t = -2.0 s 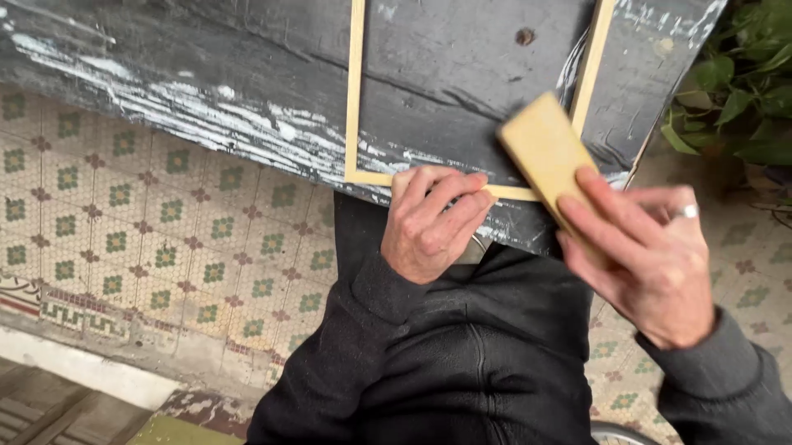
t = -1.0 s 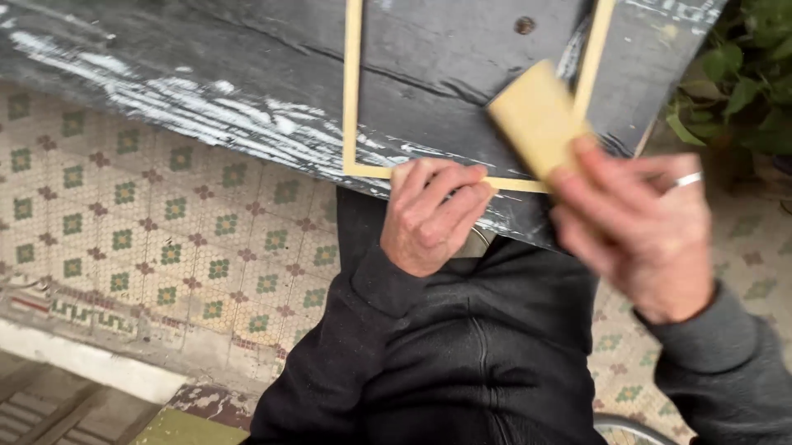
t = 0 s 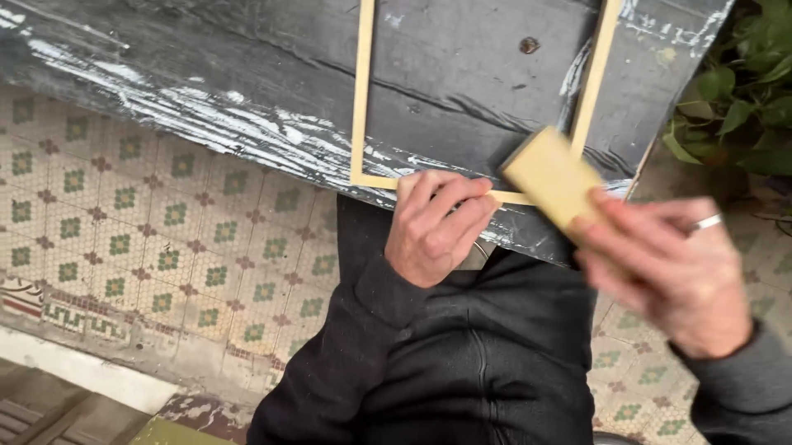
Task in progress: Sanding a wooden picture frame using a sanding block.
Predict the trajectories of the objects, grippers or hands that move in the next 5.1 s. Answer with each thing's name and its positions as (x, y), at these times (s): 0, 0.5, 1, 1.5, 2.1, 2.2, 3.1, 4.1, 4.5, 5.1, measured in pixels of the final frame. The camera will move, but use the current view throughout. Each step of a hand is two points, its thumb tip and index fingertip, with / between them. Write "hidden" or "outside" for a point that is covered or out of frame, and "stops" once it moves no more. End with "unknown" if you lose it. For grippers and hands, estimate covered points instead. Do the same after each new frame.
yellow sanding block: (573, 204) (545, 197) (561, 165) (593, 158) (577, 158) (561, 206) (584, 180) (566, 210) (592, 162) (583, 144)
right hand: (588, 263)/(583, 223) (558, 259)/(555, 220) (566, 240)/(567, 192) (587, 221)/(600, 179) (582, 225)/(585, 175) (579, 267)/(574, 224) (598, 241)/(592, 196) (584, 278)/(576, 227) (605, 226)/(603, 182) (579, 211)/(589, 164)

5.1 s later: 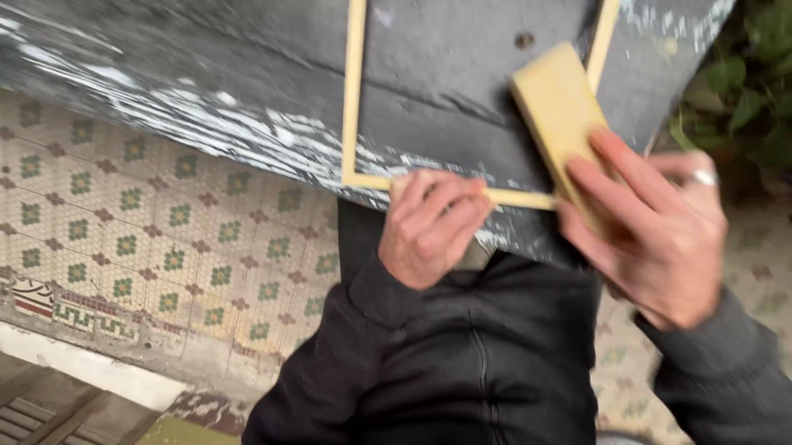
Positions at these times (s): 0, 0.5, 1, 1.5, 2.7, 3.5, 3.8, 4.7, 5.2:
light wooden picture frame: (474, 78) (475, 61) (470, 62) (463, 77) (478, 76) (479, 84) (470, 63) outside (452, 29)
yellow sanding block: (573, 140) (571, 178) (531, 197) (550, 145) (705, 295) (674, 243) (576, 149) (782, 238) outside
left hand: (488, 209)/(484, 200) (481, 205)/(484, 193) (483, 199)/(488, 184) (478, 201)/(479, 190) (514, 247)/(518, 226) (533, 252)/(532, 216) (533, 250)/(518, 186) (650, 61)/(566, 34) (408, 177)/(432, 135)
right hand: (571, 209)/(579, 161) (583, 246)/(578, 194) (544, 264)/(539, 217) (556, 224)/(555, 171) (697, 322)/(688, 311) (665, 287)/(700, 243) (569, 222)/(579, 176) (761, 257)/outside outside

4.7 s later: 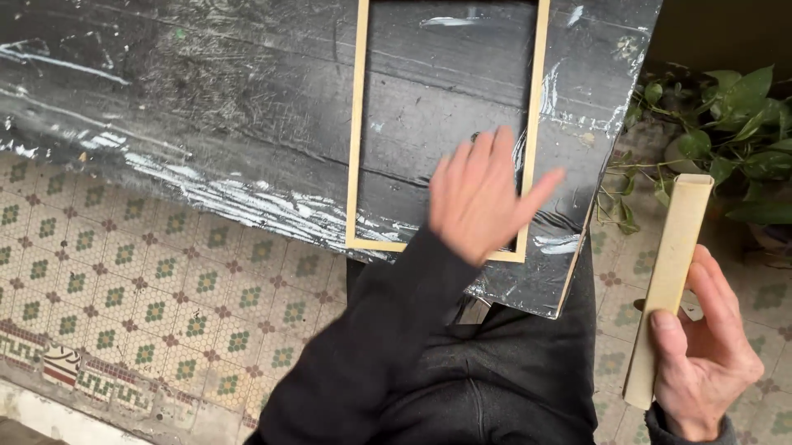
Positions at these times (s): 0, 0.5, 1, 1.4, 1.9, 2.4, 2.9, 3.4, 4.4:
light wooden picture frame: (447, 126) (432, 149) (434, 181) (419, 178) stops
yellow sanding block: (668, 290) (707, 299) (605, 294) (530, 244) (514, 228) (525, 223) (535, 224) (544, 234) (543, 257)
left hand: (559, 172)/(505, 154) (404, 249)/(420, 220) (455, 270)/(468, 248) (477, 270)/(480, 255) (483, 269)/(478, 260) (483, 270)/(466, 259) stops
right hand: (657, 305)/(695, 263) (691, 331)/(719, 275) (611, 322)/(623, 280) (535, 305)/(528, 266) (542, 293)/(531, 261) (543, 286)/(537, 257) (552, 289)/(543, 256) (549, 295)/(547, 268) (551, 320)/(543, 285)

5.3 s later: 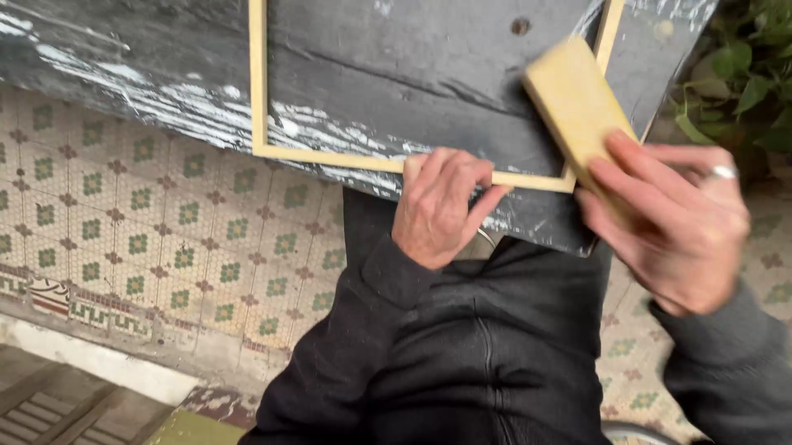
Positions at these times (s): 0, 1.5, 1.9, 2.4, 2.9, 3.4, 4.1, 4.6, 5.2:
light wooden picture frame: (429, 62) (422, 64) (427, 60) (423, 62) (417, 63) (411, 72) (424, 70) (423, 72) (417, 60)
yellow sanding block: (590, 131) (549, 181) (589, 123) (585, 153) (545, 185) (530, 170) (576, 157) (541, 183) (548, 183)
right hand: (593, 212)/(601, 171) (566, 240)/(565, 199) (587, 206)/(592, 167) (579, 231)/(577, 192) (561, 242)/(561, 202) (568, 222)/(571, 181) (575, 233)/(571, 194) (565, 240)/(562, 202) (567, 241)/(561, 204)

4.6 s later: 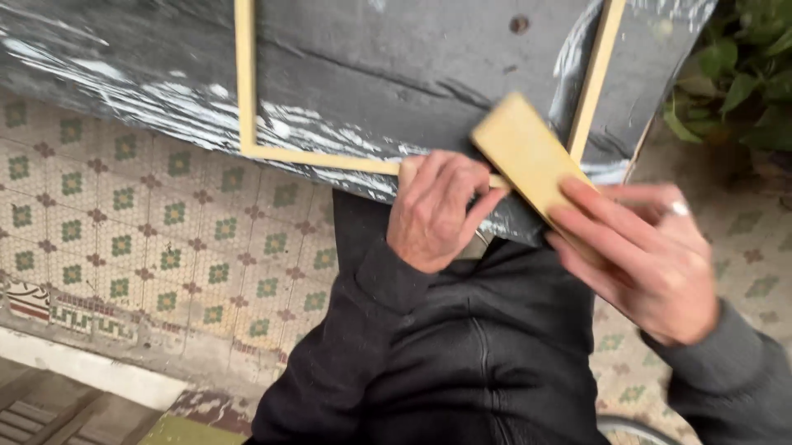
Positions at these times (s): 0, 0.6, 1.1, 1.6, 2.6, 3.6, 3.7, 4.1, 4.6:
light wooden picture frame: (423, 62) (417, 49) (422, 39) (423, 31) (422, 44) (434, 23) outside (416, 35) (418, 44)
yellow sanding block: (544, 177) (553, 177) (540, 156) (568, 111) (620, 211) (726, 198) (703, 158) (627, 90) (616, 99)
left hand: (502, 184)/(487, 172) (496, 179)/(479, 173) (503, 180)/(484, 170) (497, 185)/(479, 173) (495, 191)/(475, 178) (532, 209)/(566, 164) (560, 173)/(580, 91) outside outside
right hand: (569, 236)/(567, 197) (571, 237)/(567, 199) (585, 219)/(584, 172) (588, 202)/(591, 151) (644, 285)/(663, 248) (701, 214)/(789, 152) (671, 194)/(752, 112) (590, 150)/(621, 64) (581, 153)/(609, 87)

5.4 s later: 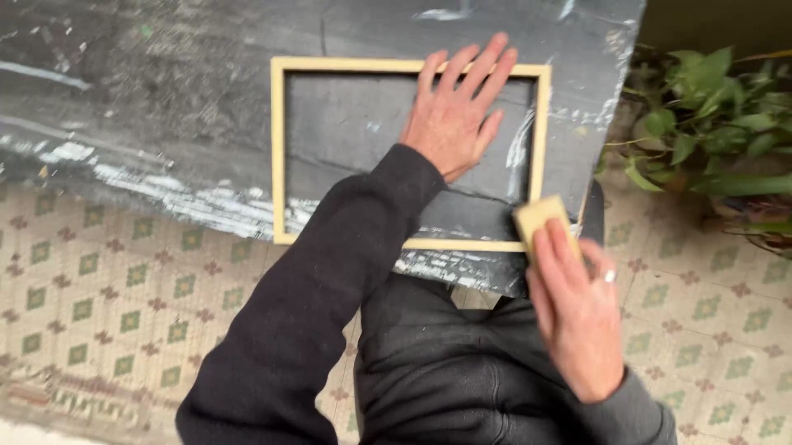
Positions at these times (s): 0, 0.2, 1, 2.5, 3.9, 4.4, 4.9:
yellow sanding block: (548, 241) (563, 114) (562, 178) (548, 226) (556, 112) (550, 225) (557, 182)
left hand: (501, 109)/(511, 41) (502, 111)/(514, 45) (501, 116)/(517, 51) (491, 124)/(513, 63) (490, 116)/(508, 50) (487, 117)/(507, 49) (482, 118)/(503, 51)
right hand: (541, 256)/(543, 212) (546, 158)/(559, 110) (545, 224)/(553, 180) (538, 266)/(545, 226) (538, 152)/(551, 101) (539, 245)/(542, 202) (542, 226)/(545, 181)

